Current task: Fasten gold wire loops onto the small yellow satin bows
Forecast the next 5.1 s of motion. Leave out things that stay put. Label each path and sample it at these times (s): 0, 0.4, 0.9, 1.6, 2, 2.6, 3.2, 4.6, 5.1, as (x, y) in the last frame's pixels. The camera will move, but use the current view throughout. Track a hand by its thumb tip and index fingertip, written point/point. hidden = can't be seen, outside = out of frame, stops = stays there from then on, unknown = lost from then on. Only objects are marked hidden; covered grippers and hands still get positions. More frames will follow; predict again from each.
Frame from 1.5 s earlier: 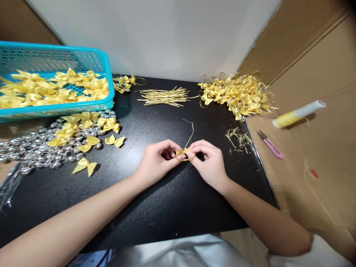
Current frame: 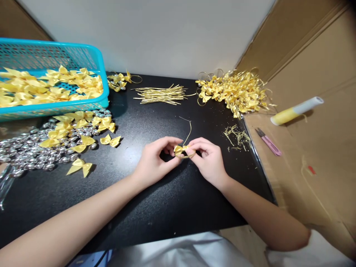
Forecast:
left hand: (181, 156)/(182, 145) (184, 151)/(181, 149) (186, 154)/(184, 146) (182, 151)/(182, 150) (180, 151)/(179, 149) (178, 155)/(179, 154) (177, 156)/(183, 156) (185, 156)/(180, 151) (186, 153)/(178, 155)
right hand: (186, 150)/(187, 155) (189, 146)/(190, 147) (191, 148)/(192, 152) (185, 151)/(186, 156) (187, 152)/(186, 144) (184, 158)/(185, 153) (187, 155)/(187, 159) (186, 149)/(187, 153) (187, 149)/(187, 154)

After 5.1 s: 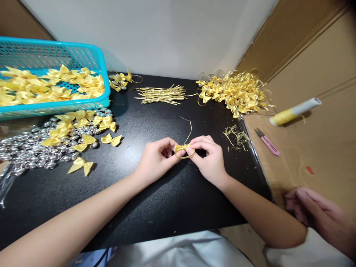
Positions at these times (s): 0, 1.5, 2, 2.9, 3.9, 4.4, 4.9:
yellow satin bow with gold loop and cord: (182, 148) (182, 148) (180, 147) (181, 147) (162, 128) (169, 128) (172, 138)
left hand: (186, 153)/(179, 154) (186, 151)/(182, 153) (181, 151)/(177, 154) (181, 151)/(173, 157) (166, 129)/(160, 136) (170, 131)/(164, 137) (174, 140)/(171, 145)
right hand: (187, 148)/(187, 153) (187, 151)/(183, 149) (183, 161)/(179, 158) (188, 156)/(188, 163) (200, 136)/(202, 141) (189, 146)/(174, 152) (210, 128)/(195, 144)

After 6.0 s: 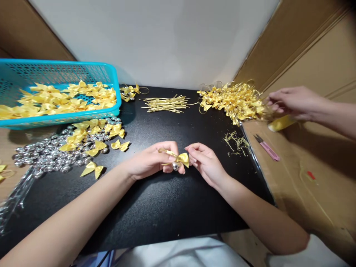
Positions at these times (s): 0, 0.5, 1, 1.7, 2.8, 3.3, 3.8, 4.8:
left hand: (179, 159)/(172, 160) (188, 164)/(179, 166) (186, 157)/(177, 159) (182, 155)/(174, 157) (182, 157)/(175, 158) stops
right hand: (188, 147)/(187, 150) (214, 124)/(214, 127) (220, 126)/(217, 125) (193, 160)/(194, 171) (195, 158)/(197, 171) (193, 159)/(195, 170) (192, 160)/(194, 171) (192, 157)/(191, 167)

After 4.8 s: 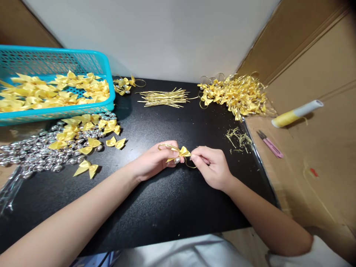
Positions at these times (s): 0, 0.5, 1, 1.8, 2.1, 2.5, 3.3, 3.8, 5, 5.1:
left hand: (182, 156)/(173, 158) (184, 157)/(174, 158) (185, 156)/(175, 159) (184, 156)/(174, 159) (186, 157)/(176, 159) (184, 152)/(176, 155) (184, 154)/(176, 159) (184, 152)/(176, 157) (183, 148)/(174, 154) (183, 148)/(175, 153)
right hand: (193, 156)/(192, 166) (192, 156)/(191, 166) (189, 156)/(186, 164) (191, 155)/(188, 163) (188, 155)/(186, 163) (191, 155)/(186, 153) (188, 150)/(185, 153) (187, 149)/(185, 153) (185, 149)/(183, 151) (189, 148)/(187, 150)

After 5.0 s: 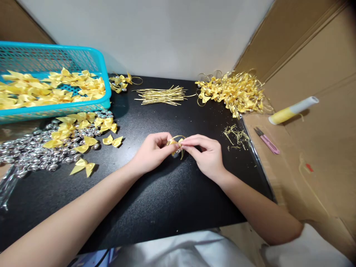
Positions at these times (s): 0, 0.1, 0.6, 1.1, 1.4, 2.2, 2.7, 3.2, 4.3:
yellow satin bow with gold loop and cord: (177, 145) (179, 143) (179, 144) (175, 138) (174, 138) (174, 141) (178, 144) (180, 147) (182, 146)
left hand: (180, 146)/(172, 151) (180, 145)/(172, 151) (181, 145)/(173, 151) (178, 139)/(169, 144) (177, 138)/(167, 143) (176, 141)/(165, 144) (180, 144)/(172, 148) (183, 148)/(178, 154) (181, 146)/(178, 147)
right hand: (183, 146)/(180, 148) (186, 145)/(184, 147) (206, 139)/(209, 139) (203, 157)/(207, 154) (209, 169)/(215, 164) (243, 150)/(248, 151) (226, 141)/(230, 137) (186, 149)/(182, 150) (188, 150)/(187, 155)

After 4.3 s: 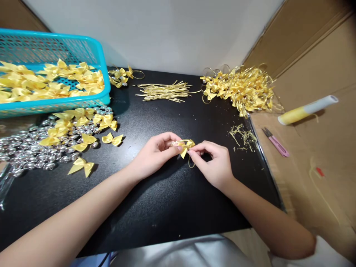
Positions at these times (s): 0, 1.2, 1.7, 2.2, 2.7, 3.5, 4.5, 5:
left hand: (185, 147)/(181, 147) (189, 155)/(181, 148) (184, 149)/(182, 151) (185, 148)/(183, 152) (185, 151)/(184, 153) (183, 150)/(181, 151) stops

